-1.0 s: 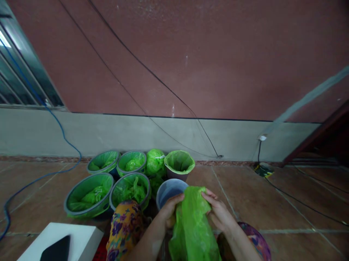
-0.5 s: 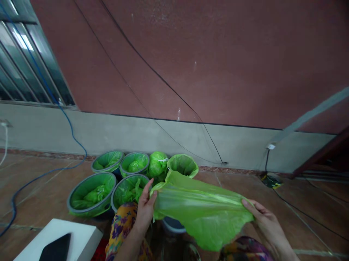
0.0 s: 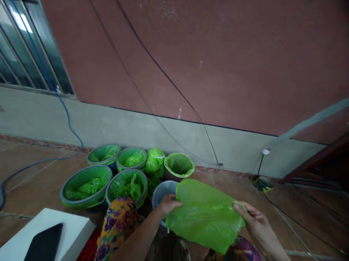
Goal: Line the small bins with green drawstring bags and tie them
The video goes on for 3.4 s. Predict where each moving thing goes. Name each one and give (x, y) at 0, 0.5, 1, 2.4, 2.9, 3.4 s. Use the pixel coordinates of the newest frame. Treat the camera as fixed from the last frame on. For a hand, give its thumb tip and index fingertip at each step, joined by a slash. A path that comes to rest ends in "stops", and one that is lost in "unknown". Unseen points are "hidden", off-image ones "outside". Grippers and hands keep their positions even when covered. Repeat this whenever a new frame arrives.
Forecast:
green drawstring bag: (204, 215) (208, 212) (197, 208) (216, 209) (219, 211) (206, 217)
right hand: (234, 206)/(228, 202) (253, 218)/(249, 208) (240, 194)/(237, 191) unknown

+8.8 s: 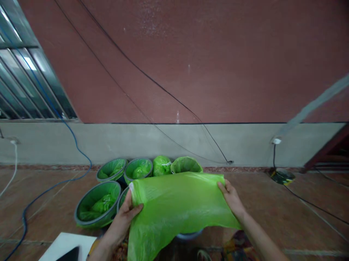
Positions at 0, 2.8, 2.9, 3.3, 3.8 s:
green drawstring bag: (179, 204) (188, 209) stops
right hand: (218, 183)/(216, 182) (198, 219)/(200, 219) (198, 219)/(200, 219) unknown

